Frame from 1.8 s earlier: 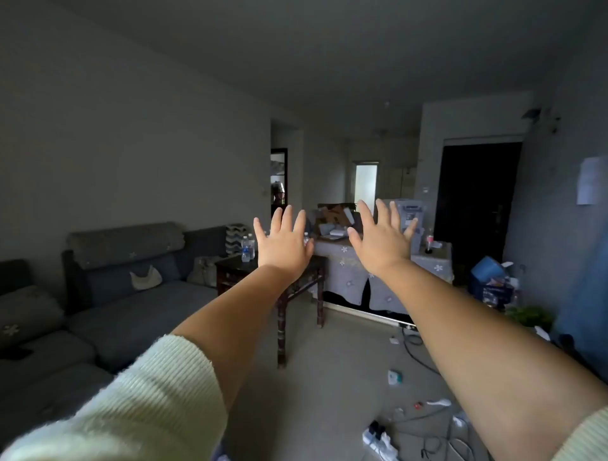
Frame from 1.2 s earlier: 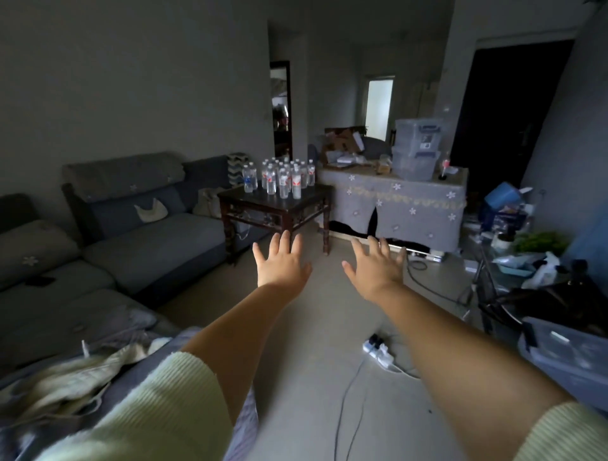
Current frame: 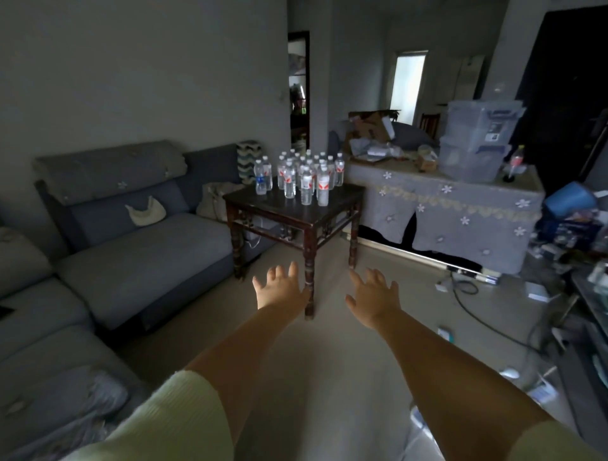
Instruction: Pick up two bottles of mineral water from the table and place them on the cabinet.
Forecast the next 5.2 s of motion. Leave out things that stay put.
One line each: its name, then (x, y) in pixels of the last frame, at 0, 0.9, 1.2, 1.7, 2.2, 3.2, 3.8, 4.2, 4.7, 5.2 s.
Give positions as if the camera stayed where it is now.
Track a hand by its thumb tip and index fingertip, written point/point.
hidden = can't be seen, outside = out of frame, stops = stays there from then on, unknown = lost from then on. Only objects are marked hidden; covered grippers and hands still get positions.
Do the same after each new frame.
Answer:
clear water bottle with red and white label: (323, 188) (323, 188) (323, 188) (323, 188) (323, 188) (318, 185) (347, 175) (370, 173) (422, 177) (491, 203)
clear water bottle with red and white label: hidden hidden hidden (325, 172) (325, 172) (325, 176) (362, 168) (390, 170) (444, 180) (511, 209)
left hand: (307, 283)/(291, 257) (316, 188)/(306, 178) (321, 183)/(312, 174) (328, 177)/(316, 170) (331, 184)/(313, 179) (323, 188)/(315, 186) (352, 178)/(348, 177) (374, 177)/(374, 175) (425, 180)/(426, 178) (488, 205)/(494, 206)
right hand: (347, 292)/(352, 267) (347, 188)/(352, 180) (347, 181)/(353, 175) (353, 167)/(357, 164) (336, 180)/(338, 176) (321, 185)/(321, 183) (360, 175)/(364, 173) (385, 175)/(394, 176) (436, 184)/(450, 186) (502, 212)/(518, 217)

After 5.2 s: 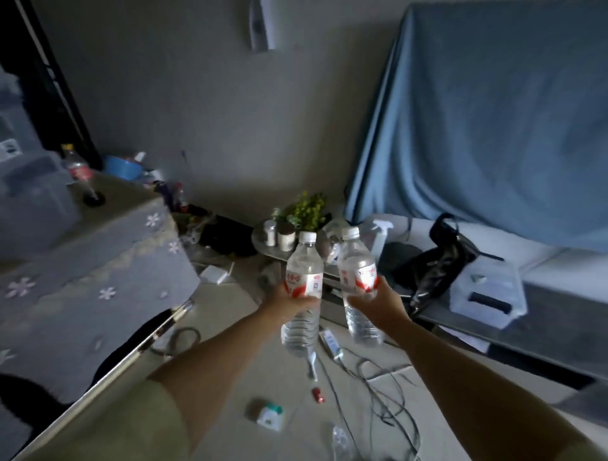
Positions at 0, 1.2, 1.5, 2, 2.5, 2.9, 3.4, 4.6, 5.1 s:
clear water bottle with red and white label: (303, 293) outside outside outside outside outside outside outside outside
clear water bottle with red and white label: (360, 286) outside outside outside outside outside outside outside outside
left hand: (317, 303)/(309, 292) outside outside outside outside outside outside outside outside
right hand: (350, 298)/(365, 286) outside outside outside outside outside outside outside outside

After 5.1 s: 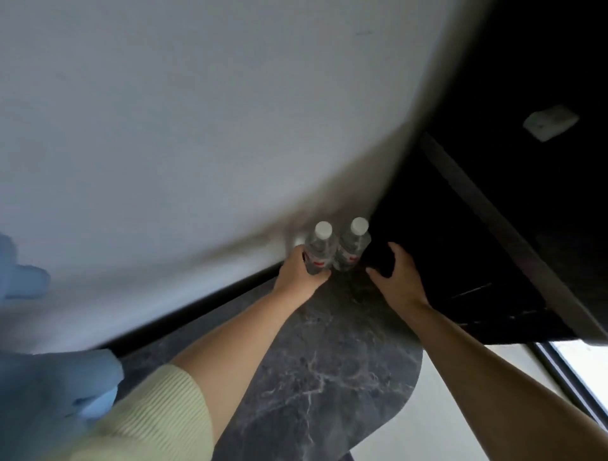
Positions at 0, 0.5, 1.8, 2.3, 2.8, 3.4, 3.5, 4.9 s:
left hand: (331, 270)/(311, 249) (324, 270)/(297, 256) unknown
right hand: (365, 269)/(389, 242) (385, 265)/(402, 246) unknown

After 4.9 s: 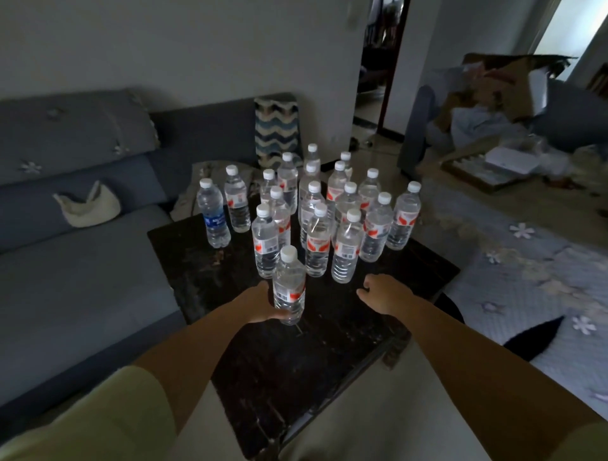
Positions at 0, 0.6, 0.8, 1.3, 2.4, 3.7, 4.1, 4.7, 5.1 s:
clear water bottle with red and white label: (289, 286) (294, 277) (294, 274) (308, 280) (583, 394) hidden hidden hidden hidden
clear water bottle with red and white label: (347, 247) (347, 241) (347, 242) (363, 264) outside hidden hidden hidden hidden
left hand: (294, 313)/(276, 286) (309, 294)/(288, 271) (308, 286)/(290, 270) (322, 283)/(303, 273) outside/(585, 388) unknown
right hand: (356, 289)/(368, 290) (332, 259)/(355, 237) (331, 248)/(357, 232) (350, 264)/(367, 253) outside unknown

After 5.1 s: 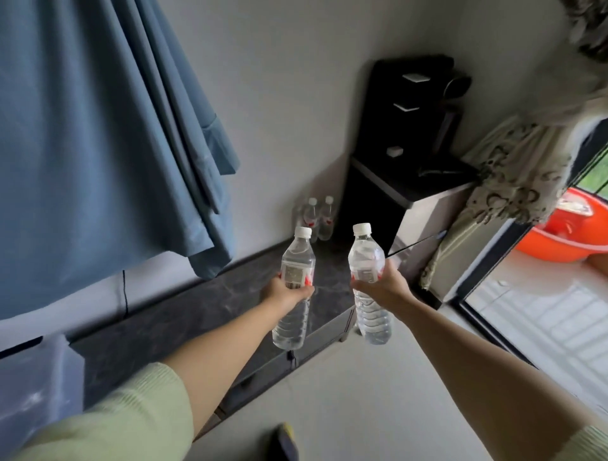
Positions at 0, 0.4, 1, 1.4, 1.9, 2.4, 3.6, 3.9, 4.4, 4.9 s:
clear water bottle with red and white label: (295, 288) (292, 226) (298, 224) (297, 232) (298, 232) (304, 234) (304, 234) hidden hidden hidden
clear water bottle with red and white label: (370, 283) (347, 228) (334, 231) (326, 239) (325, 237) (327, 238) (327, 238) hidden hidden hidden
left hand: (313, 287)/(297, 280) (306, 223)/(291, 217) (308, 224)/(297, 218) (308, 230)/(296, 224) (309, 230)/(292, 222) (311, 179)/(298, 169) (253, 191)/(237, 183) (139, 254)/(105, 253) unknown
right hand: (350, 280)/(373, 267) (330, 219)/(348, 209) (323, 221)/(336, 214) (315, 229)/(330, 223) (315, 228)/(331, 222) (323, 193)/(339, 178) (264, 175)/(259, 164) (159, 230)/(147, 215) outside unknown

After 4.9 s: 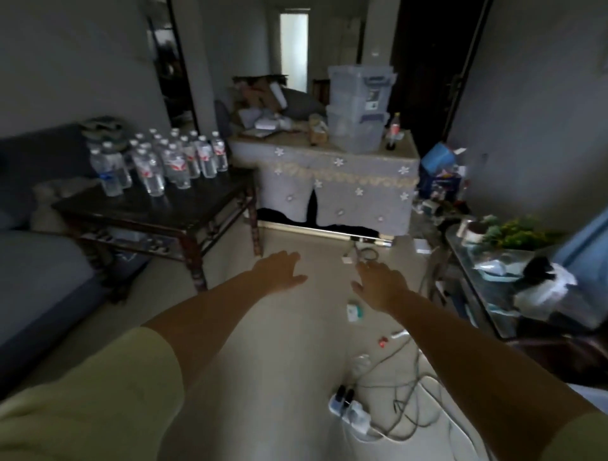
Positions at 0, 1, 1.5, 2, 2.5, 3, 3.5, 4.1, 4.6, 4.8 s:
clear water bottle with red and white label: (150, 173) (150, 173) (150, 173) (150, 173) (150, 173) (144, 175) (152, 178) (189, 162) (224, 163) (233, 161)
clear water bottle with red and white label: (178, 167) (178, 167) (178, 167) (178, 167) (178, 167) (174, 167) (177, 171) (215, 157) (251, 159) (260, 164)
left hand: (306, 276)/(296, 256) (177, 212)/(168, 207) (151, 188)/(143, 180) (163, 169)/(155, 167) (152, 177)/(137, 178) (155, 180)/(139, 177) (160, 181)/(149, 180) (198, 164)/(190, 164) (230, 166)/(225, 164) (238, 165)/(237, 164)
right hand: (351, 280)/(357, 264) (209, 206)/(213, 201) (181, 186)/(187, 182) (190, 164)/(195, 162) (176, 174)/(185, 173) (167, 176)/(177, 168) (173, 176)/(179, 171) (211, 162)/(218, 158) (242, 162)/(254, 162) (250, 166)/(263, 166)

